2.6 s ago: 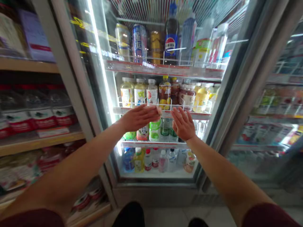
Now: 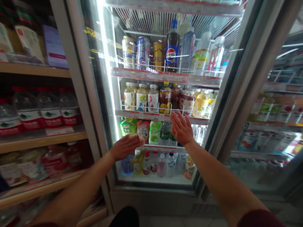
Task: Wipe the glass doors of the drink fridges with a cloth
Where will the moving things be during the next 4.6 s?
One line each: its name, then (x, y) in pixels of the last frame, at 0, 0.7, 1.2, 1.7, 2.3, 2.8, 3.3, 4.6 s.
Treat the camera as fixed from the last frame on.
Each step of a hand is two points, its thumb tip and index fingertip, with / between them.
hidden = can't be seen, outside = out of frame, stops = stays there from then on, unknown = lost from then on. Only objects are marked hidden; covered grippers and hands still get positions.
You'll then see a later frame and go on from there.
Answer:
small beige cloth: (141, 139) (166, 100) (164, 129) (161, 129) (175, 109) (182, 113) (168, 106) (190, 123)
left hand: (136, 146)/(144, 143) (170, 112)/(167, 97) (147, 120)/(149, 107) (144, 119)/(145, 108) stops
right hand: (173, 125)/(170, 115) (176, 122)/(178, 108) (165, 141)/(161, 133) (159, 138)/(154, 132) (174, 124)/(169, 114) (180, 128)/(177, 119) (166, 123)/(161, 112) (188, 137)/(183, 129)

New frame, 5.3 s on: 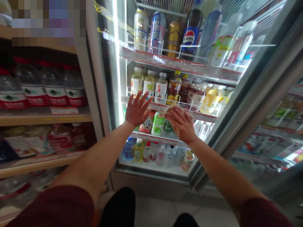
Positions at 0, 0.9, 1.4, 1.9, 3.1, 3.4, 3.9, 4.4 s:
small beige cloth: (174, 112) (162, 102) (168, 99) (173, 84) (156, 111) (139, 81) (145, 82) (142, 80)
left hand: (150, 110)/(153, 97) (150, 110)/(153, 98) (150, 110)/(153, 98) (150, 110)/(152, 98) (160, 126)/(165, 118) (146, 100)/(143, 84) (152, 104)/(154, 89) (150, 101)/(151, 87)
right hand: (172, 122)/(166, 114) (165, 111)/(157, 106) (167, 114)/(158, 104) (172, 100)/(164, 87) (184, 124)/(184, 113) (184, 129)/(184, 119) stops

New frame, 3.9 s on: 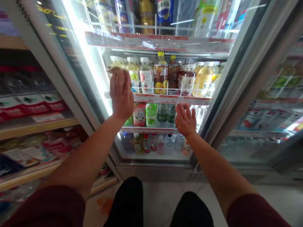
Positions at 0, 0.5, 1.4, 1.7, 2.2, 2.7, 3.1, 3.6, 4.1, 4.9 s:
small beige cloth: (117, 72) (113, 70) (123, 79) (147, 111) (143, 105) (153, 112) (159, 122) (158, 125) (165, 107) (120, 79)
left hand: (133, 96)/(130, 79) (130, 93)/(127, 77) (136, 101)/(135, 86) (148, 124)/(155, 115) (138, 116)/(147, 108) (147, 122)/(158, 118) (151, 129)/(162, 128) (149, 131)/(162, 127) (158, 117)/(170, 112) (130, 99)/(134, 83)

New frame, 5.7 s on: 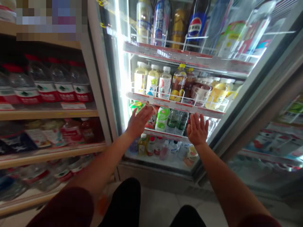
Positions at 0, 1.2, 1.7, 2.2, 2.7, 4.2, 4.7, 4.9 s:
small beige cloth: (150, 107) (153, 113) (160, 111) (160, 113) (165, 119) (176, 83) (187, 89) (172, 113)
left hand: (143, 120)/(153, 112) (150, 127)/(158, 117) (156, 125)/(165, 117) (166, 125)/(165, 111) (143, 109)/(141, 96) stops
right hand: (189, 125)/(191, 115) (189, 126)/(191, 115) (190, 126)/(191, 116) (170, 127)/(173, 115) (166, 125)/(164, 116) (175, 101)/(171, 87) (183, 106)/(182, 93) (176, 122)/(170, 112)

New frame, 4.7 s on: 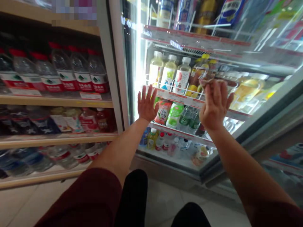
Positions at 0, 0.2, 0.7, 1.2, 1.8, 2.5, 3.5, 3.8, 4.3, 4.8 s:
small beige cloth: (211, 83) (189, 109) (189, 121) (193, 123) (194, 118) (179, 112) (198, 36) (172, 60) (183, 73) (206, 64)
right hand: (204, 104)/(205, 88) (192, 120)/(188, 109) (198, 128)/(189, 121) (201, 130)/(191, 124) (197, 130)/(190, 121) (186, 120)/(178, 111) (192, 65)/(189, 43) (179, 74)/(168, 59) (190, 86)/(180, 75) (202, 87)/(198, 69)

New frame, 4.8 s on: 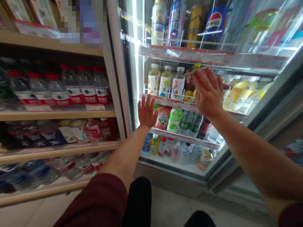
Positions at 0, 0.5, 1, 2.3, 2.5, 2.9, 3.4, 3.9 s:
small beige cloth: (196, 73) (200, 74) (192, 77) (176, 62) (171, 63) (176, 66) (200, 76) (202, 89)
right hand: (195, 93)/(190, 78) (199, 95)/(196, 79) (191, 97)/(187, 81) (180, 81)/(172, 65) (178, 79)/(167, 66) (182, 82)/(173, 68) (199, 96)/(194, 80) (200, 107)/(198, 92)

